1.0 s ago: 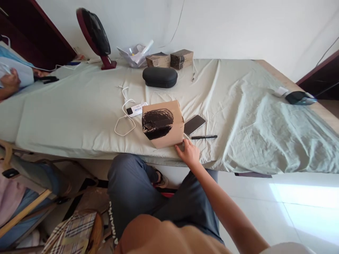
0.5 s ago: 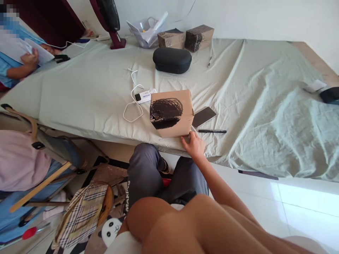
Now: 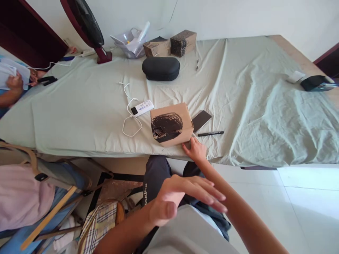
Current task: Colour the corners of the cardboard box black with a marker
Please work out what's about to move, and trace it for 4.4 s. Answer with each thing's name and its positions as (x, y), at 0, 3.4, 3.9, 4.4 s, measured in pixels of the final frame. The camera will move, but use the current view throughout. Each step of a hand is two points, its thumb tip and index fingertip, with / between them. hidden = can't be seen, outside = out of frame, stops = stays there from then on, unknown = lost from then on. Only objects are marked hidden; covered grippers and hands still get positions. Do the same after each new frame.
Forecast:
cardboard box with blackened corner: (171, 125) (171, 125) (173, 124) (175, 142)
right hand: (184, 143)/(189, 141) (234, 212)/(230, 209) (197, 187)/(194, 185) (208, 162)/(199, 141)

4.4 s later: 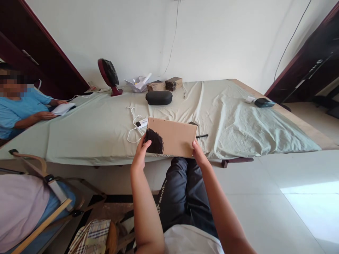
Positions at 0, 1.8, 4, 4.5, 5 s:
cardboard box with blackened corner: (170, 138) (168, 119) (160, 118) (161, 118) (165, 119)
left hand: (150, 140)/(149, 132) (157, 126)/(151, 118) unknown
right hand: (192, 140)/(186, 133) (184, 116)/(182, 111) (172, 125)/(180, 113) (189, 133)/(186, 130) (196, 137)/(196, 138)

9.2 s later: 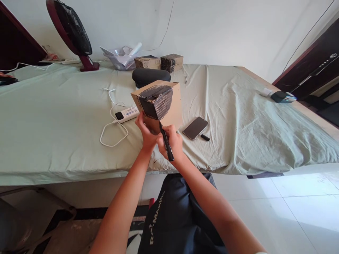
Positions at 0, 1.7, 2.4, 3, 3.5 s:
cardboard box with blackened corner: hidden (160, 100) (162, 106) (165, 107) (166, 107)
black marker pen: (166, 142) (162, 121) (186, 89) (204, 96) (209, 100)
right hand: (159, 135)/(161, 130) (152, 114)/(155, 111) (173, 87)/(176, 94) (193, 92)/(195, 102) (196, 95)/(199, 106)

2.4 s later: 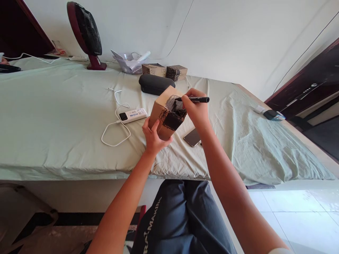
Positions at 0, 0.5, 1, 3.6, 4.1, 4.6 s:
black marker pen: (195, 99) (210, 107) (215, 111) (161, 168) (216, 157) (212, 162)
right hand: (183, 97)/(185, 103) (200, 103)/(202, 112) (203, 106)/(205, 116) (148, 162)/(146, 159) (214, 162)/(213, 148) (211, 166)/(206, 155)

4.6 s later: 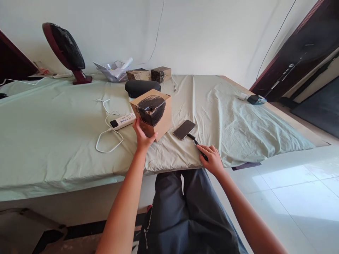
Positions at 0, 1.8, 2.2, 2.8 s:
black marker pen: (201, 151) hidden (200, 129) (202, 132)
black marker cap: (191, 136) (192, 130) (202, 120) (205, 125)
right hand: (201, 154)/(195, 146) (191, 136)/(191, 128) (199, 126)/(199, 124) (207, 117)/(202, 130)

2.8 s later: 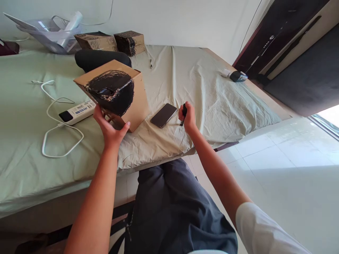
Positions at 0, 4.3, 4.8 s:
cardboard box with blackened corner: (114, 94) (126, 144) (126, 144)
black smartphone: (164, 115) (111, 152) (130, 130)
right hand: (187, 98)/(183, 115) (120, 139)/(75, 165) (143, 122)/(113, 125)

